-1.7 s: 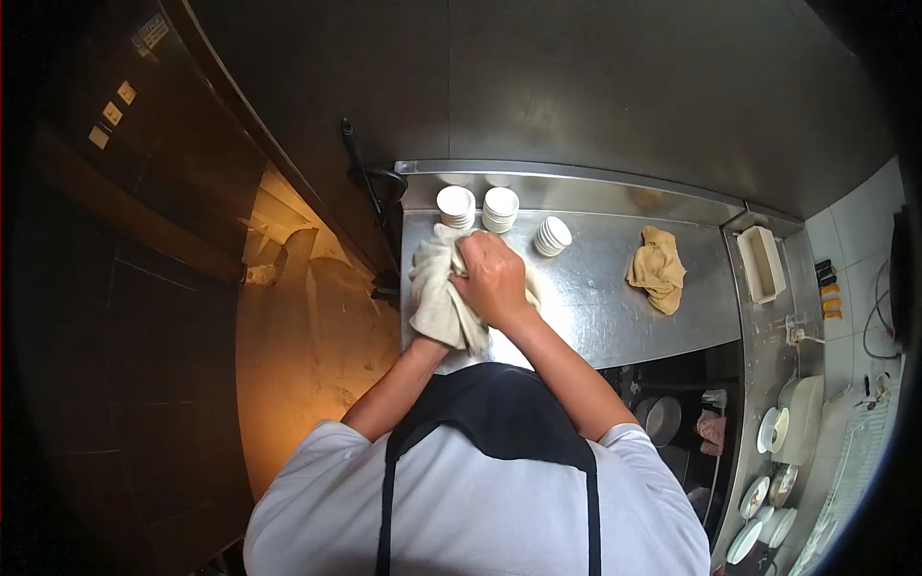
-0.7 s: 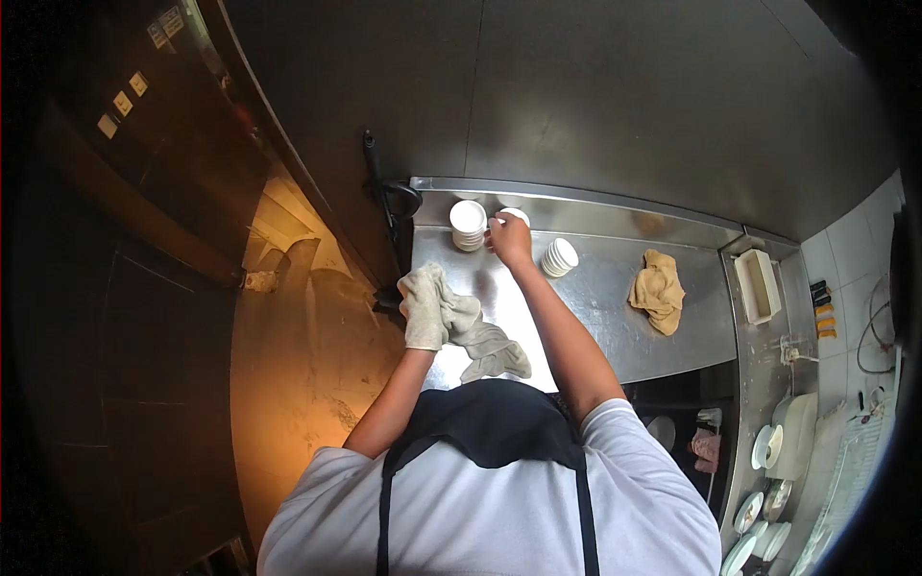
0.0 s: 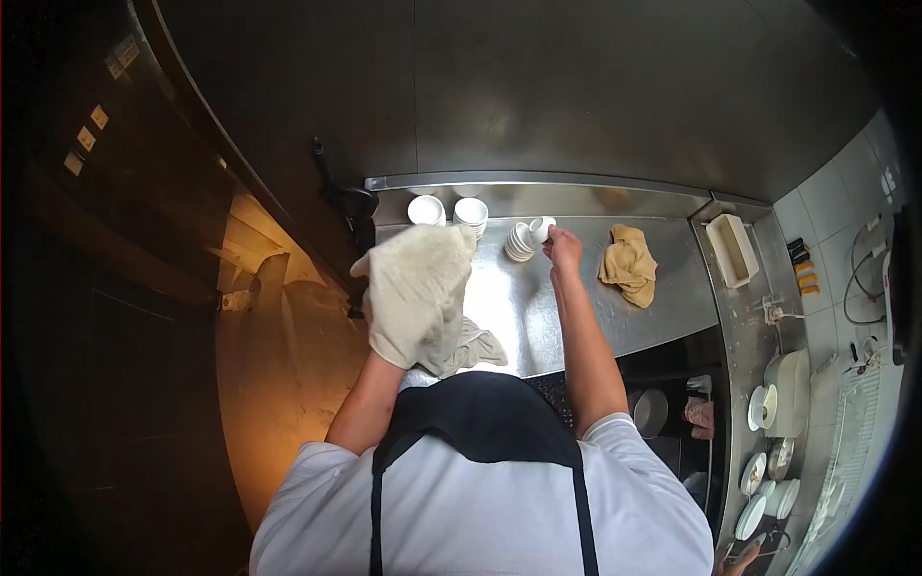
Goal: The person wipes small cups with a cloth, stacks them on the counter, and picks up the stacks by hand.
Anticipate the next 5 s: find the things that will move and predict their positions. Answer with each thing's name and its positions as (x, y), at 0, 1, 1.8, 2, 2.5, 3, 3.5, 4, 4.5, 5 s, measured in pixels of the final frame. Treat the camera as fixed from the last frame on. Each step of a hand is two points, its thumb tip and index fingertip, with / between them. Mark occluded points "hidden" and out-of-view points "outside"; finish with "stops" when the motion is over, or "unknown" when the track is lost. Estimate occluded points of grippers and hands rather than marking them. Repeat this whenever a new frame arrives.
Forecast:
off-white cloth: (421, 292) (404, 306) (406, 297) (417, 305) (443, 329) (445, 330) (450, 329) (451, 329) (441, 311) (399, 315)
small white cup: (542, 229) hidden (398, 275) (435, 274) (472, 210) stops
small white cup: (523, 238) (523, 238) (523, 238) (523, 238) (521, 238) (520, 238) (525, 235) (522, 237) (493, 234) (368, 284)
left hand: (443, 280)/(434, 256) (391, 267)/(411, 253) (408, 271)/(405, 267) (427, 277)/(423, 269) (427, 274)/(433, 286) (429, 273)/(434, 291) (438, 273)/(443, 290) (442, 275)/(445, 290) (434, 265)/(443, 272) (352, 261)/(365, 261)
right hand: (547, 224)/(541, 228) (430, 300)/(406, 277) (464, 300)/(472, 275) (435, 290)/(443, 265) (489, 211)/(495, 207) (521, 238)/(524, 240) (528, 235)/(529, 234) (522, 245)/(527, 241) (501, 242)/(498, 239) (463, 346)/(454, 329)

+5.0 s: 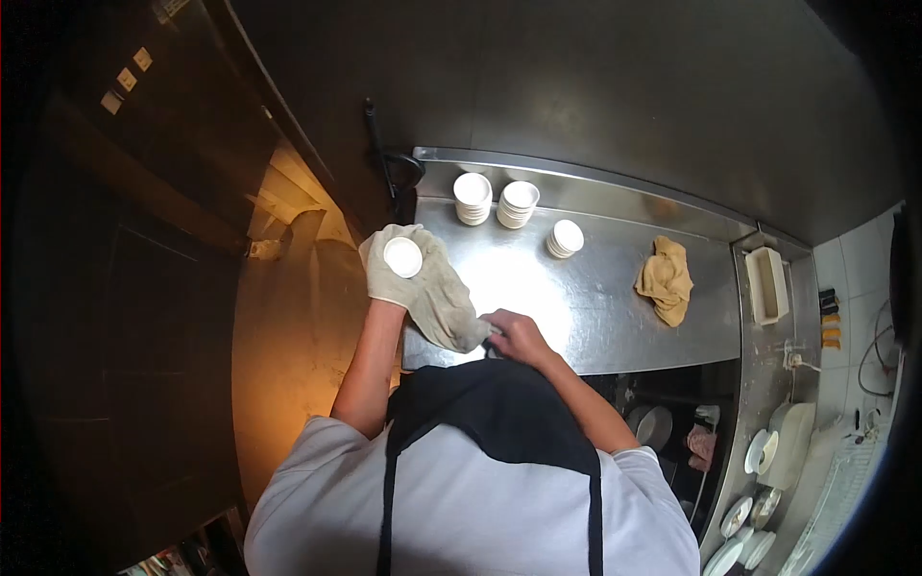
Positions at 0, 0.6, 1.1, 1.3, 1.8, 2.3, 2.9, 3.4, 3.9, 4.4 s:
off-white cloth: (429, 292) (441, 281) (446, 295) (448, 285) (464, 288) (443, 283) (445, 271) (468, 286) (441, 288) (450, 293)
small white cup: (402, 256) (435, 266) (464, 276) (470, 269) (481, 256) (521, 193) stops
small white cup: (568, 235) (568, 235) (568, 235) (568, 235) (568, 235) (567, 233) (567, 230) (501, 245) (423, 261) hidden
left hand: (389, 230)/(403, 232) (459, 256)/(469, 250) (452, 246)/(468, 245) (453, 244)/(467, 247) (464, 251)/(459, 244) (442, 261)/(451, 243) (425, 257)/(446, 228) (504, 260)/(495, 242) (437, 247)/(433, 231) (469, 258)/(483, 257)
right hand: (489, 334)/(483, 315) (465, 277)/(467, 276) (461, 287)/(463, 275) (466, 267)/(475, 255) (483, 253)/(488, 245) (548, 205)/(555, 199) (575, 229)/(574, 231) (521, 250)/(524, 241) (494, 314)/(496, 297) (475, 292)/(476, 285)

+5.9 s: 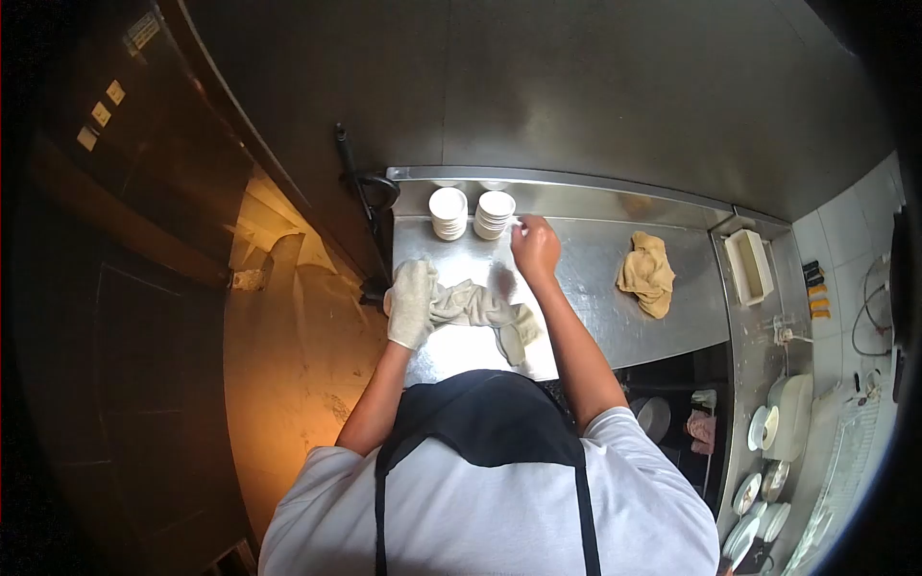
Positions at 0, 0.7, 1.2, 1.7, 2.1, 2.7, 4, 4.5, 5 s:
off-white cloth: (444, 305) (485, 309) (467, 306) (488, 291) (483, 303) (438, 281) (418, 290) (440, 293) (445, 306)
small white cup: hidden (537, 259) (481, 288) (462, 260) (450, 242) (435, 220) (494, 205) stops
small white cup: hidden (541, 247) (541, 247) (541, 247) (541, 247) (541, 247) (541, 245) (549, 237) (431, 276)
left hand: (427, 281)/(431, 274) (475, 260)/(484, 273) (488, 257)/(496, 270) (500, 251)/(511, 261) (497, 256)/(514, 258) (425, 220)/(423, 206) (392, 256)/(423, 247) (418, 265)/(447, 250) (428, 253)/(440, 254)
right hand: (515, 227)/(521, 217) (526, 254)/(525, 255) (483, 335)/(490, 315) (498, 300)/(508, 290) (489, 285)/(502, 269) (477, 326)/(478, 317) (542, 253)/(544, 252) (561, 236)/(555, 239) (486, 273)/(497, 252)

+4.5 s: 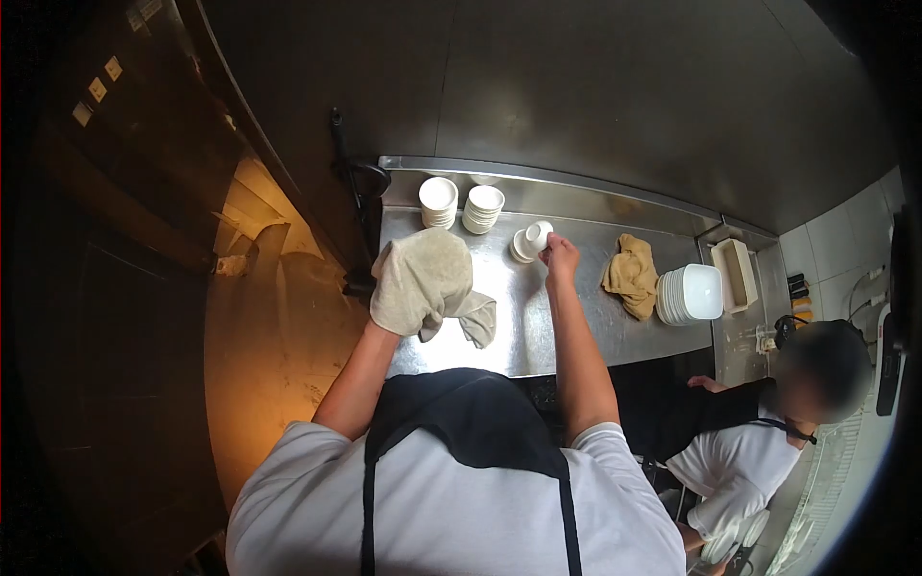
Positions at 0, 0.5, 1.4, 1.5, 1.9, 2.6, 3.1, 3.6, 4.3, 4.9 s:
off-white cloth: (428, 284) (432, 297) (393, 280) (395, 281) (417, 280) (431, 287) (402, 281) (422, 288) (422, 293) (426, 295)
small white cup: (537, 235) (420, 265) hidden hidden hidden (479, 205) (483, 197) stops
left hand: (407, 254)/(436, 242) (418, 243)/(430, 244) (412, 254)/(419, 241) (413, 255)/(424, 247) (423, 245)/(430, 238) (437, 262)/(435, 251) (413, 247)/(424, 246) (453, 272)/(448, 265) (444, 279)/(436, 275) (450, 279)/(445, 276)
right hand: (549, 234)/(543, 236) (475, 266)/(486, 246) (423, 276)/(421, 251) (424, 283)/(422, 269) (438, 268)/(445, 253) (494, 215)/(493, 211) (519, 244)/(524, 244) (521, 253)/(525, 256) (543, 240)/(537, 242) (522, 258)/(526, 255)

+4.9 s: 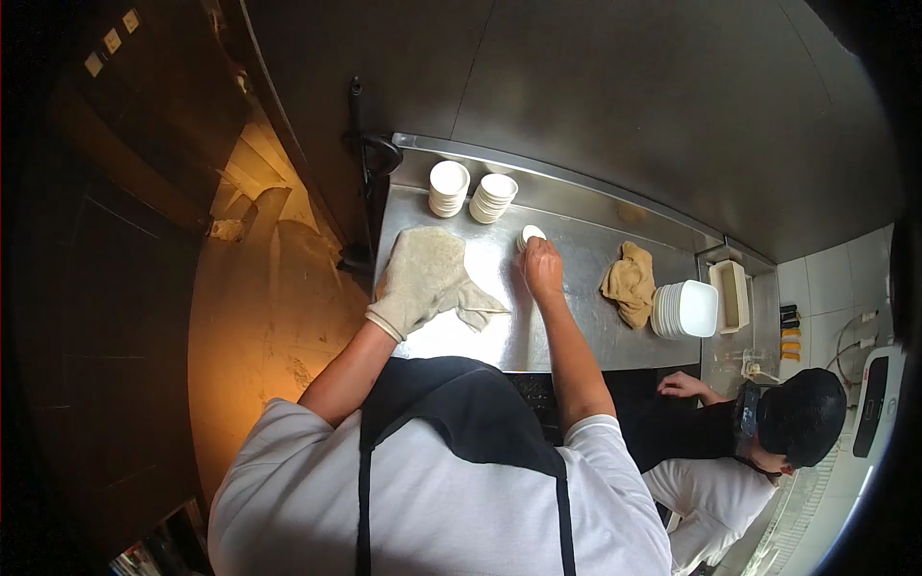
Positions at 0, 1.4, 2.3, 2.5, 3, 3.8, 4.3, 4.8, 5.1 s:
off-white cloth: (428, 281) (386, 268) (414, 279) (402, 277) (434, 289) (435, 289) (431, 288) (379, 267) (410, 273)
small white cup: (533, 238) hidden (420, 248) (427, 246) (504, 183) stops
small white cup: hidden (528, 241) (528, 241) (528, 241) (528, 241) (542, 236) (429, 253) (361, 235) (380, 234)
left hand: (455, 266)/(449, 263) (391, 222)/(412, 219) (412, 220)/(426, 229) (418, 240)/(422, 239) (432, 245)/(437, 241) (432, 243)/(440, 250) (462, 255)/(455, 241) (361, 215)/(369, 215) (416, 228)/(435, 220)
right hand: (526, 253)/(530, 250) (438, 282)/(435, 256) (459, 277)/(472, 269) (453, 275)/(468, 252) (513, 186)/(517, 188) (552, 235)/(546, 242) (467, 251)/(472, 239) (443, 291)/(451, 277) (426, 262)/(428, 245)

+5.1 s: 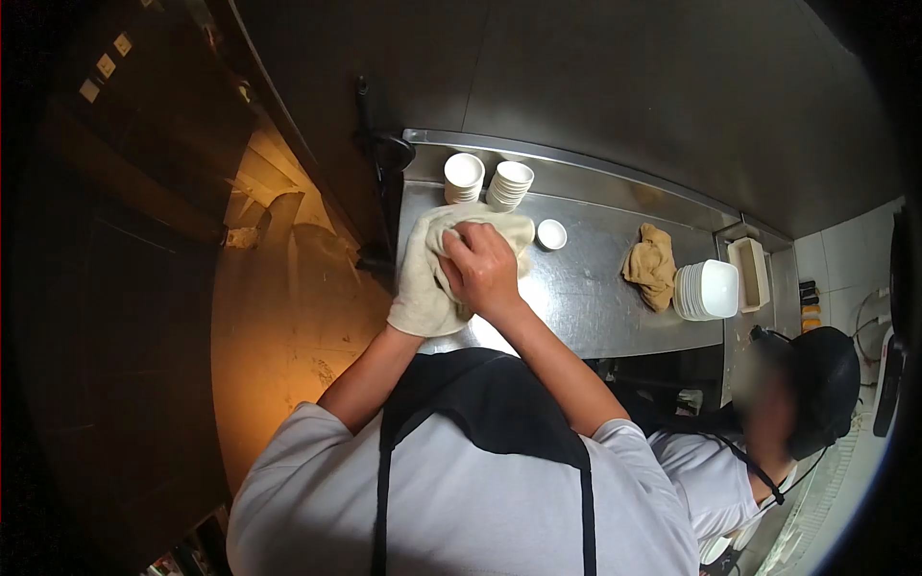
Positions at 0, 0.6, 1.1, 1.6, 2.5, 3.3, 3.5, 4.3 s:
off-white cloth: (432, 271) (440, 263) (441, 268) (445, 271) (454, 276) (451, 273) (444, 290) (421, 257)
small white cup: (398, 234) (435, 230) (463, 228) (519, 168) stops
small white cup: (552, 233) (552, 233) (552, 233) (552, 233) (552, 238) (554, 228) (447, 264) hidden
left hand: (435, 225)/(454, 216) (452, 224)/(459, 216) (457, 237)/(450, 224) (441, 242)/(440, 233) (444, 232)/(454, 244) (448, 228)/(465, 238) (455, 242)/(463, 245) (420, 235)/(438, 218)
right hand: (447, 259)/(448, 241) (463, 238)/(474, 229) (468, 234)/(477, 224) (530, 165)/(527, 174) (538, 253)/(544, 255) (566, 233)/(558, 232) (489, 252)/(491, 234) (443, 274)/(434, 245)

